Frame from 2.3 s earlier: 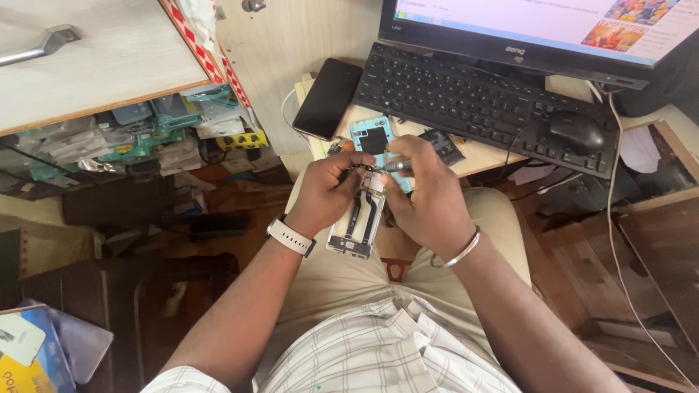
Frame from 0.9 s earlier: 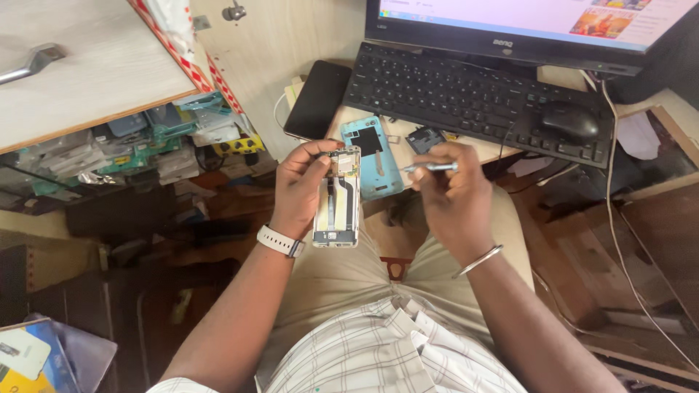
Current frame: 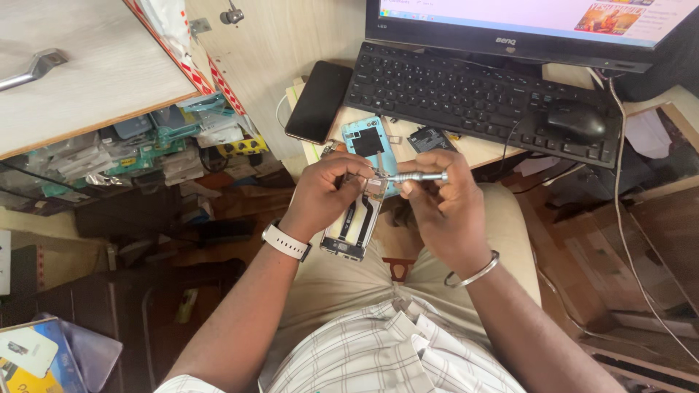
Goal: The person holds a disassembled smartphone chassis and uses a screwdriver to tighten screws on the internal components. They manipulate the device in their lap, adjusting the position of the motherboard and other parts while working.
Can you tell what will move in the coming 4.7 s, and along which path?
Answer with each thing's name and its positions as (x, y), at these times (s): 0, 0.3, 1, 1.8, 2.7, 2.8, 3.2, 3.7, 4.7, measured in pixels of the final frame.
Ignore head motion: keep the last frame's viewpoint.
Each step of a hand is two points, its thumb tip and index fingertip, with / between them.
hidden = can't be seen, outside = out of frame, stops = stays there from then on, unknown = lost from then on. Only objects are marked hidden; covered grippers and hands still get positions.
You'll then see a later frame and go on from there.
disassembled smartphone chassis: (356, 216) (355, 217) (356, 215) (356, 213) (354, 212) (355, 211) (353, 212) (352, 212) (348, 247)
silver screwdriver: (415, 177) (407, 176) (413, 174) (414, 176) (411, 168) (408, 167) (408, 170) (407, 168) (443, 216)
left hand: (363, 182)/(369, 174) (370, 188)/(371, 175) (370, 187)/(372, 172) (371, 186)/(369, 162) (365, 183)/(367, 159) (367, 183)/(367, 160) (365, 183)/(365, 160) (363, 182)/(364, 160) (352, 210)/(355, 178)
right hand: (406, 184)/(419, 160) (403, 185)/(412, 159) (406, 181)/(418, 158) (402, 179)/(416, 160) (400, 174)/(416, 151) (402, 182)/(411, 154) (398, 178)/(407, 157) (403, 177)/(411, 148) (447, 210)/(449, 189)

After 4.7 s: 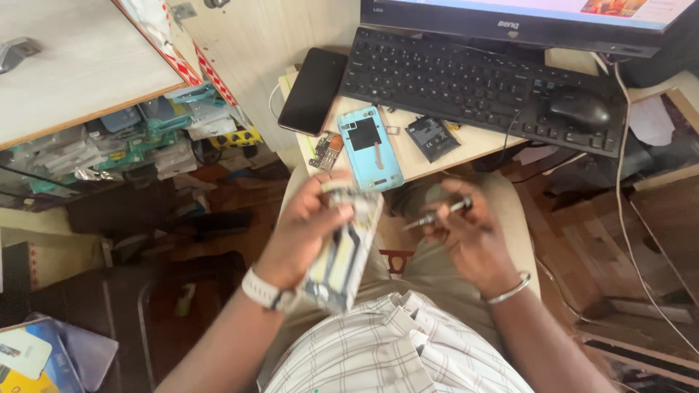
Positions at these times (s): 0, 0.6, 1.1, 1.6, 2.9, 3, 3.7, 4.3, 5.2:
disassembled smartphone chassis: (342, 249) (339, 200) (354, 204) (351, 190) (353, 197) (355, 202) (353, 207) (351, 211) (391, 239)
silver screwdriver: (439, 214) (426, 212) (436, 222) (434, 165) (440, 181) (436, 177) (400, 145) (434, 182) (418, 235)
left hand: (346, 212)/(348, 178) (329, 174)/(336, 162) (355, 177)/(364, 166) (342, 162)/(350, 151) (354, 176)/(358, 163) (356, 184)/(364, 170) (356, 190)/(365, 178) (355, 192)/(361, 188) (388, 227)/(394, 207)
right hand: (443, 209)/(445, 186) (429, 213)/(430, 192) (435, 223)/(440, 202) (430, 171)/(445, 151) (437, 189)/(444, 171) (435, 186)/(440, 167) (405, 148)/(403, 132) (435, 191)/(440, 171) (399, 254)/(398, 254)

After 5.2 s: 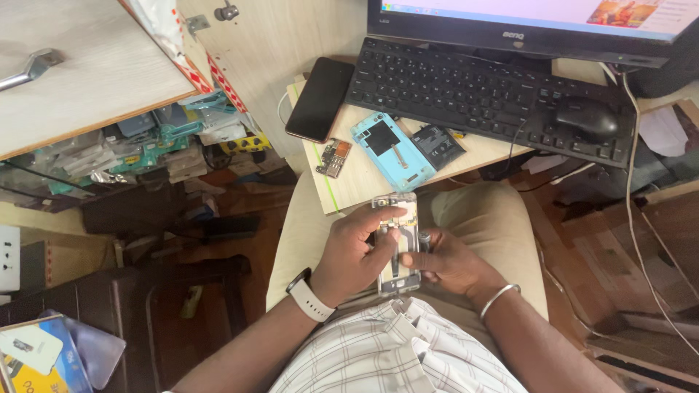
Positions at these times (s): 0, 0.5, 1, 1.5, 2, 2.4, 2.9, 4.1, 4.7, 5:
disassembled smartphone chassis: (398, 243) (396, 247) (415, 236) (368, 208) (371, 240) (380, 250) (389, 251) (398, 232) (398, 223) (402, 222)
silver screwdriver: (425, 240) (425, 242) (440, 235) (476, 186) (464, 142) (488, 147) (487, 152) (470, 243) (452, 242) (452, 241)
black phone battery: (437, 145) (437, 145) (437, 145) (437, 145) (433, 144) (436, 153) (435, 155) (408, 239) (405, 233) (410, 233)
small copper and black circuit board: (333, 157) (346, 160) stops
left hand: (396, 232)/(401, 212) (347, 173)/(332, 156) (407, 191)/(405, 190) (337, 164)/(355, 162) (345, 201)/(362, 200) (355, 213)/(372, 211) (363, 219)/(380, 218) (383, 243)/(391, 207) (388, 232)/(391, 198) (406, 232)/(403, 196)
right hand: (405, 259)/(405, 258) (405, 264)/(402, 259) (419, 251)/(413, 250) (443, 183)/(461, 192) (430, 154)/(463, 145) (451, 155)/(456, 158) (452, 153)/(453, 156) (435, 246)/(430, 245) (421, 249)/(427, 252) (422, 254)/(434, 257)

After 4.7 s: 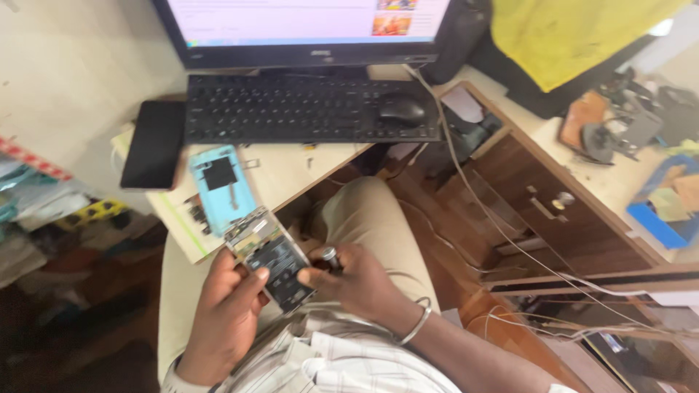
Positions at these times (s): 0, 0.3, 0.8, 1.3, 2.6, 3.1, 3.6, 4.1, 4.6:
disassembled smartphone chassis: (273, 260) (277, 258) (277, 272) (263, 268) (265, 286) (268, 285) (277, 284) (274, 289) (271, 283)
silver screwdriver: (330, 258) (332, 257) (320, 246) (301, 283) (313, 158) (308, 173) (309, 240) (308, 243) (299, 215)
black phone battery: (280, 269) (284, 267) (289, 283) (280, 275) (276, 183) stops
left hand: (264, 274)/(259, 238) (281, 267)/(271, 231) (280, 287)/(267, 257) (259, 282)/(254, 264) (262, 281)/(257, 257) (262, 281)/(258, 261) (270, 280)/(269, 259) (269, 277)/(273, 258) (266, 269)/(271, 243)
right hand: (303, 277)/(312, 277) (308, 280)/(322, 278) (291, 271)/(302, 247) (280, 323)/(291, 266) (304, 164)/(315, 163) (302, 177)/(311, 174) (297, 247)/(294, 242) (297, 250)/(292, 245) (288, 225)/(285, 220)

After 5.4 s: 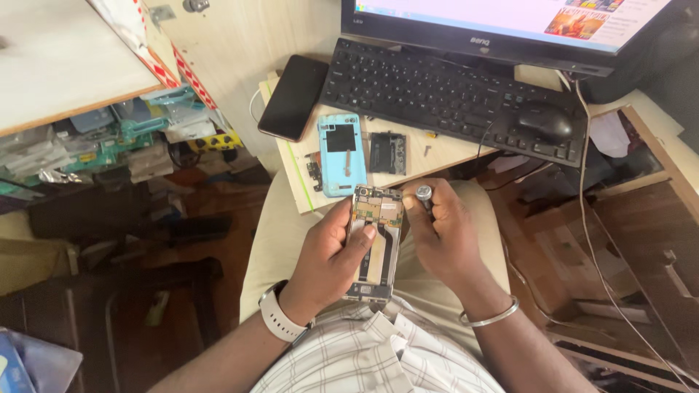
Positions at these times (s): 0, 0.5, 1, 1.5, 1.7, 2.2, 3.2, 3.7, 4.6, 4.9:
disassembled smartphone chassis: (374, 243) (373, 244) (374, 242) (380, 245) (380, 246) (381, 238) (376, 258) (377, 263) (381, 254) (379, 254)
silver screwdriver: (425, 196) (424, 197) (424, 196) (429, 195) (430, 196) (440, 187) (405, 201) (422, 203) (443, 199) (437, 201)
left hand: (372, 227)/(382, 204) (373, 227)/(383, 204) (374, 225)/(384, 204) (381, 225)/(393, 199) (382, 225)/(393, 201) (380, 223)/(389, 205) (383, 243)/(390, 231) (385, 246)/(389, 239) (383, 241)/(391, 185) (382, 240)/(391, 188)
right hand: (410, 200)/(410, 196) (409, 199)/(410, 197) (410, 199)/(411, 198) (414, 199)/(414, 196) (416, 199)/(415, 199) (425, 195)/(422, 183) (403, 202)/(396, 194) (404, 214)/(402, 205) (435, 206)/(460, 187) (431, 206)/(451, 188)

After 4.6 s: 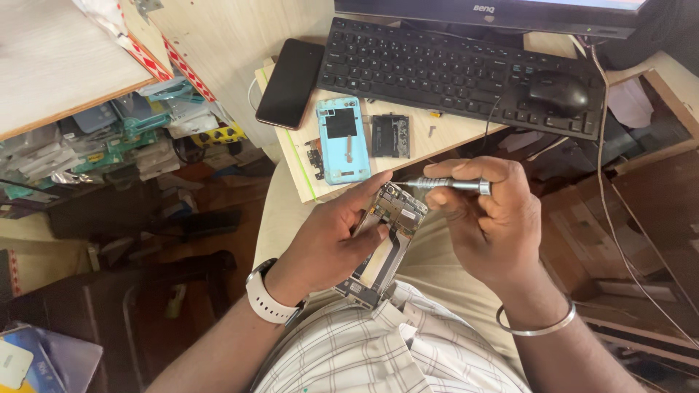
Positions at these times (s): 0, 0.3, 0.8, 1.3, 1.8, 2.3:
disassembled smartphone chassis: (382, 245) (381, 244) (380, 244) (377, 251) (373, 254) (370, 252)
silver screwdriver: (446, 184) (439, 186) (433, 186) (418, 187) (415, 189) (411, 190)
left hand: (384, 231)/(391, 172) (384, 230)/(391, 174) (384, 230)/(391, 172) (380, 231)/(381, 176) (376, 234)/(378, 176) (373, 234)/(375, 173)
right hand: (437, 192)/(463, 170) (433, 192)/(454, 172) (427, 192)/(445, 172) (398, 200)/(421, 169) (396, 200)/(416, 172) (394, 211)/(418, 173)

